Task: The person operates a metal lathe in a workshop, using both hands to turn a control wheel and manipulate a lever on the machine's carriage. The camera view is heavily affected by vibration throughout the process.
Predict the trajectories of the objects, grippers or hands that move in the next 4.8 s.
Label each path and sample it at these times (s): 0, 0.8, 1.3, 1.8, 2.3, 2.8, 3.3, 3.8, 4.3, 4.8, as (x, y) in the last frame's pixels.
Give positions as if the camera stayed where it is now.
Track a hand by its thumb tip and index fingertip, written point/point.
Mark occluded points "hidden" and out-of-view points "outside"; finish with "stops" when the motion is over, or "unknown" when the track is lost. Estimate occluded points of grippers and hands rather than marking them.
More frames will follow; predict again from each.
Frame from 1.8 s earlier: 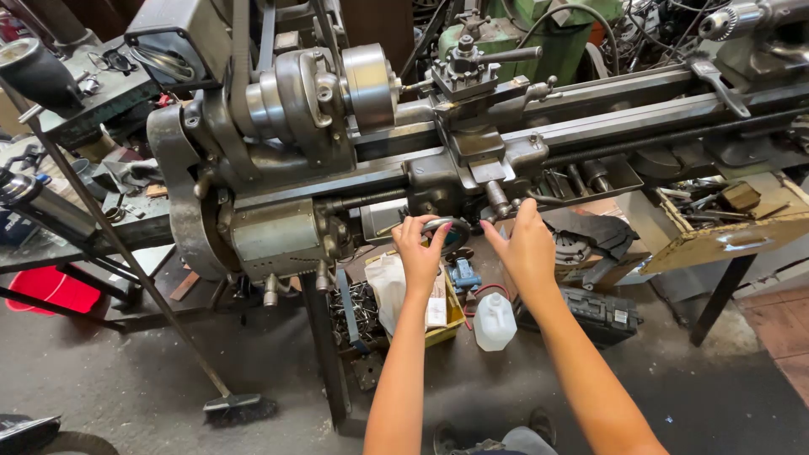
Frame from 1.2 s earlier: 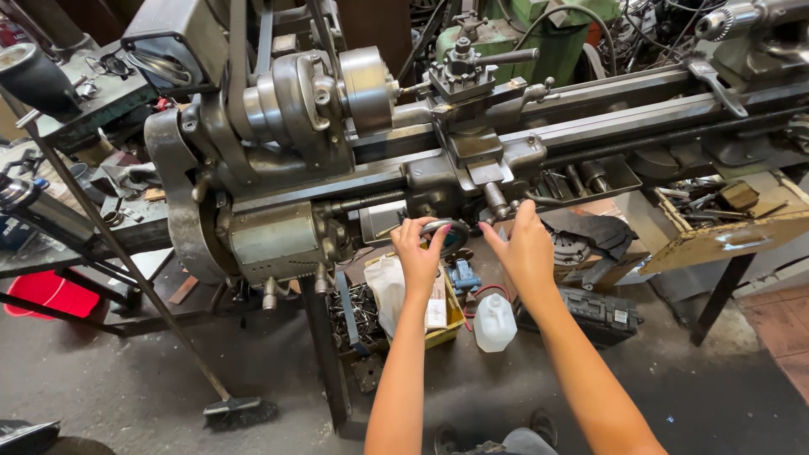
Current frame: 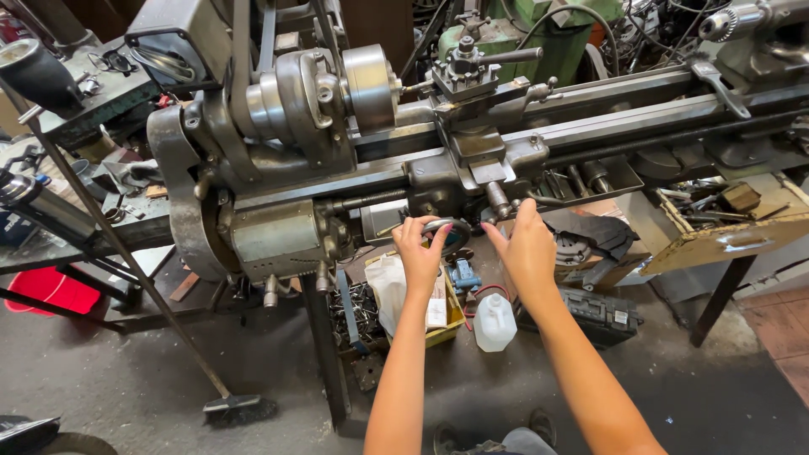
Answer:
left hand: (452, 226)/(440, 222) (451, 226)/(439, 221) (452, 225)/(439, 222) (452, 226)/(440, 222) (451, 225)/(439, 221) (452, 226)/(440, 222) (453, 227)/(440, 222) (452, 226)/(440, 221) (453, 223)/(442, 218) (469, 228)/(456, 222)
right hand: (484, 229)/(518, 223) (485, 228)/(518, 222) (486, 228)/(519, 222) (486, 229)/(519, 221) (486, 229)/(519, 222) (486, 229)/(519, 221) (484, 227)/(520, 219) (473, 239)/(504, 239) (483, 225)/(497, 232) (494, 236)/(501, 244)

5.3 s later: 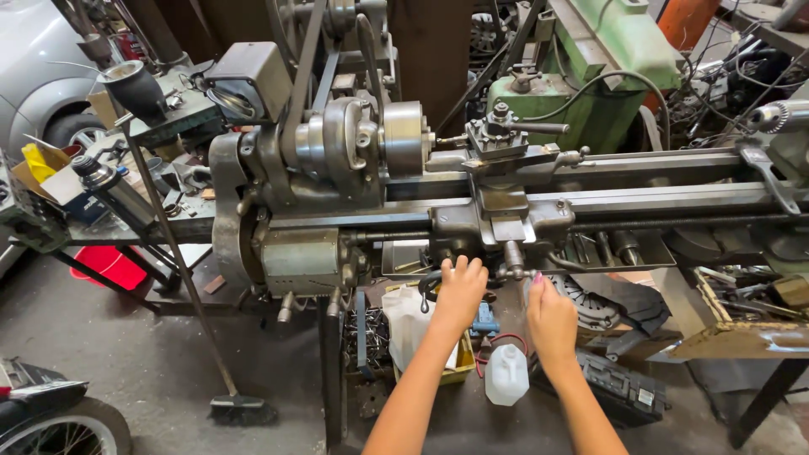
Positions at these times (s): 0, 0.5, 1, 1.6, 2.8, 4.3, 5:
right hand: (534, 282)/(534, 292) (496, 278)/(495, 309) (533, 277)/(527, 300) (512, 276)/(516, 289) (507, 293)/(508, 299) (501, 279)/(503, 292) (512, 275)/(511, 302)

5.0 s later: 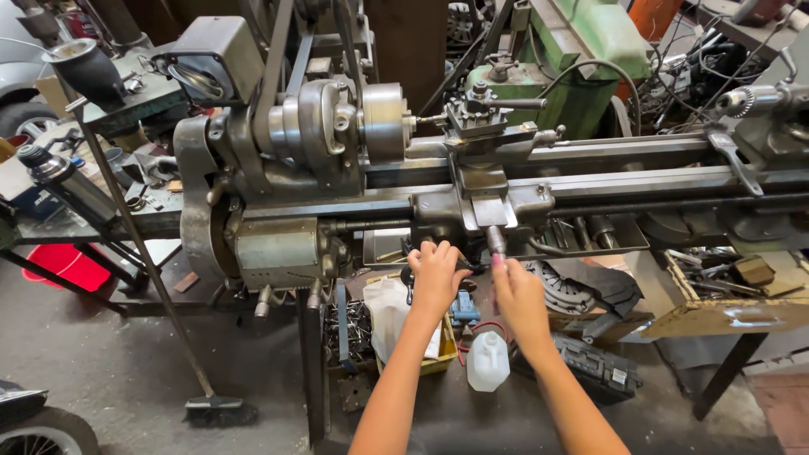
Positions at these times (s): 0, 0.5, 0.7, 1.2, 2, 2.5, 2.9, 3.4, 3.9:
right hand: (496, 260)/(495, 287) (514, 272)/(502, 299) (502, 277)/(489, 304) (458, 300)/(470, 303) (455, 278)/(463, 267) stops

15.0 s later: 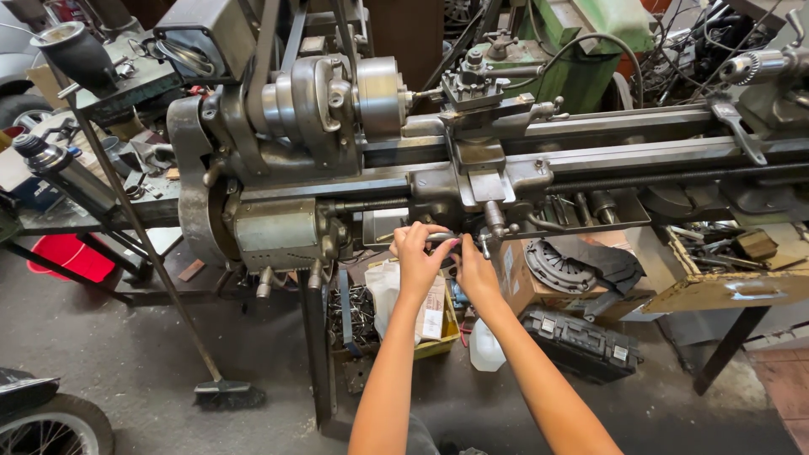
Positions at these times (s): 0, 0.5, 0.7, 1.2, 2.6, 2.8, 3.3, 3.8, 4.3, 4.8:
right hand: (454, 256)/(461, 242) (454, 256)/(461, 241) (453, 255)/(461, 240) (453, 258)/(460, 245) (491, 240)/(506, 225) (491, 239)/(518, 227) (503, 260)/(489, 223) (482, 254)/(481, 226) (478, 238)/(512, 242) (485, 237)/(487, 250)

